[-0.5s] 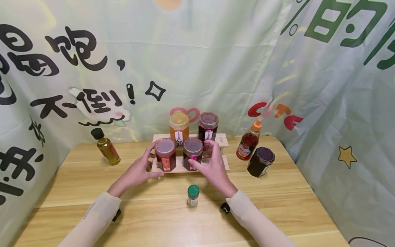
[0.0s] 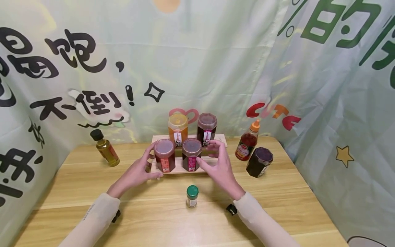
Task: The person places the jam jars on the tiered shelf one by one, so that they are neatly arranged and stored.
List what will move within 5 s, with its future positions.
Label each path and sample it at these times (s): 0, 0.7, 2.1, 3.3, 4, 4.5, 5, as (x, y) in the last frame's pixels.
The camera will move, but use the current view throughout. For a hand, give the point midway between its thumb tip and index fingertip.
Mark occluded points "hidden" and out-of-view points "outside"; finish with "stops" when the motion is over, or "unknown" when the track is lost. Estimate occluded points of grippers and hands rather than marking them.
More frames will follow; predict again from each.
dark purple jam jar: (259, 162) (259, 162) (259, 162) (259, 162) (253, 167) (247, 165) (236, 162)
right hand: (206, 151) (226, 152) (271, 154) (263, 159) (257, 163) (251, 161) (240, 158)

